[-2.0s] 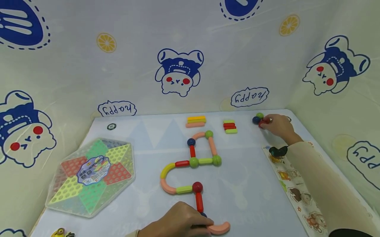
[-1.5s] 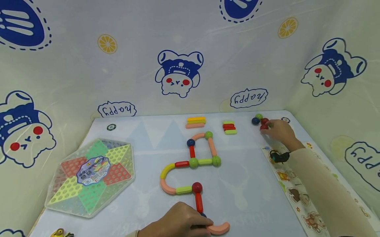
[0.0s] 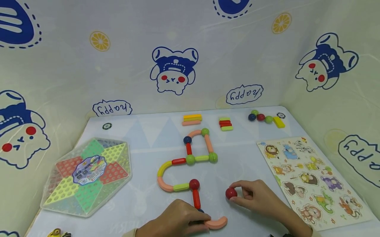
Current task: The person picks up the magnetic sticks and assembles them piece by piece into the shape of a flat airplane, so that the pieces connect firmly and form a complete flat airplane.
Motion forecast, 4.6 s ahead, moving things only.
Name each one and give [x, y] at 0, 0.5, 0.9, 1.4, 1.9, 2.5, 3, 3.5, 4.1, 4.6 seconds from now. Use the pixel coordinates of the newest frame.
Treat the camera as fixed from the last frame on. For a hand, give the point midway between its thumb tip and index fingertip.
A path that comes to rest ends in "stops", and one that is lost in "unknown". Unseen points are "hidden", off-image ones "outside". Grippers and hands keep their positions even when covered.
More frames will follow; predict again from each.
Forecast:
red magnetic ball: [231, 194] [228, 210] stops
long pink magnetic stick: [192, 122] [192, 122] [192, 122] [192, 122] [192, 122] [192, 122] [191, 122] [213, 141] [223, 185] [224, 190]
left hand: [209, 226] [209, 226] [209, 226] [224, 214] [227, 211] [227, 213] [227, 213] [228, 214] stops
right hand: [229, 196] [226, 212] [229, 213] [234, 197] [215, 136] [191, 123] [194, 125] [215, 147] [224, 191] [223, 196]

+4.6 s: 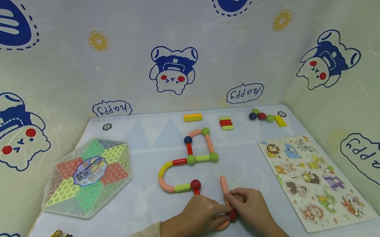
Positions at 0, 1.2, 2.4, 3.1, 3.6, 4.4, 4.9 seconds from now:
dark blue magnetic ball: [253, 116] [253, 116] [253, 118] [221, 169] [219, 173] [219, 175] [220, 177]
left hand: [230, 217] [231, 217] [233, 218] [233, 218] [226, 208] [197, 185] [197, 186]
right hand: [225, 196] [232, 159] [252, 121] [220, 170] [217, 174] [217, 177] [231, 132]

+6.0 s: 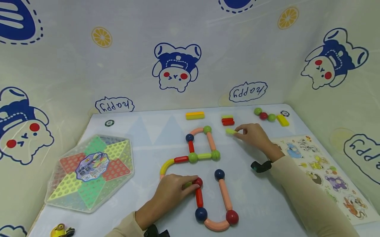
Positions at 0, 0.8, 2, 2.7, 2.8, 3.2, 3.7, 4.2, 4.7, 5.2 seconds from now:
short light green magnetic stick: [232, 132] [210, 174] [211, 180] stops
long yellow magnetic stick: [195, 117] [195, 117] [195, 117] [195, 117] [195, 117] [195, 117] [197, 117] [220, 129] [234, 157] [232, 158]
right hand: [234, 135] [212, 176] [214, 182] [226, 133] [219, 125] [199, 117] [202, 118] [227, 133] [239, 160] [237, 160]

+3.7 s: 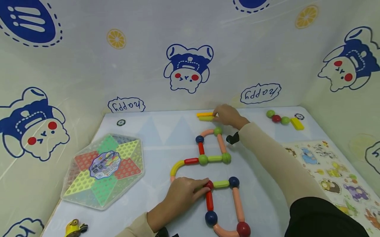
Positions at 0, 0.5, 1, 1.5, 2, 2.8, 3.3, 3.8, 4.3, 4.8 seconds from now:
long yellow magnetic stick: [207, 118] [232, 131] [245, 160] stops
long orange-yellow magnetic stick: [205, 115] [205, 115] [205, 115] [205, 115] [205, 115] [205, 115] [218, 122] [252, 160] [253, 177] [253, 175]
right hand: [212, 120] [238, 136] [251, 164] [248, 164] [231, 134] [210, 117] [224, 121] [259, 158] [260, 175] [260, 171]

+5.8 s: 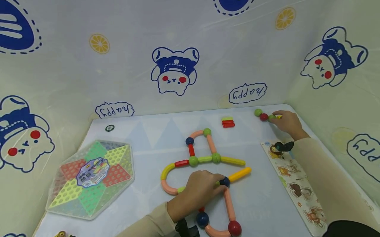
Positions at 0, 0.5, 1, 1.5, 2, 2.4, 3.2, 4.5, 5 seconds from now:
green magnetic ball: [272, 118] [277, 121] [258, 161] [251, 164] stops
short red magnetic stick: [229, 125] [229, 125] [229, 125] [229, 125] [229, 125] [229, 125] [228, 125] [268, 165] [264, 166]
right hand: [272, 118] [276, 121] [260, 160] [253, 165] [250, 164] [260, 141] [230, 127] [269, 168] [265, 169]

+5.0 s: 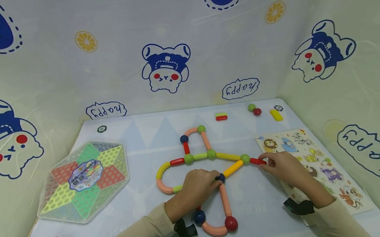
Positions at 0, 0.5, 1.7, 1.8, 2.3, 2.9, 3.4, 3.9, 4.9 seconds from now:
short red magnetic stick: [221, 118] [221, 118] [230, 121] [235, 124] [258, 150] [256, 153] stops
red magnetic ball: [257, 112] [257, 112] [257, 112] [257, 112] [257, 112] [257, 112] [257, 112] [257, 110] [266, 149]
right hand: [259, 164] [247, 138] [231, 123] [235, 126] [258, 151] [255, 150] [259, 118] [257, 111] [265, 151]

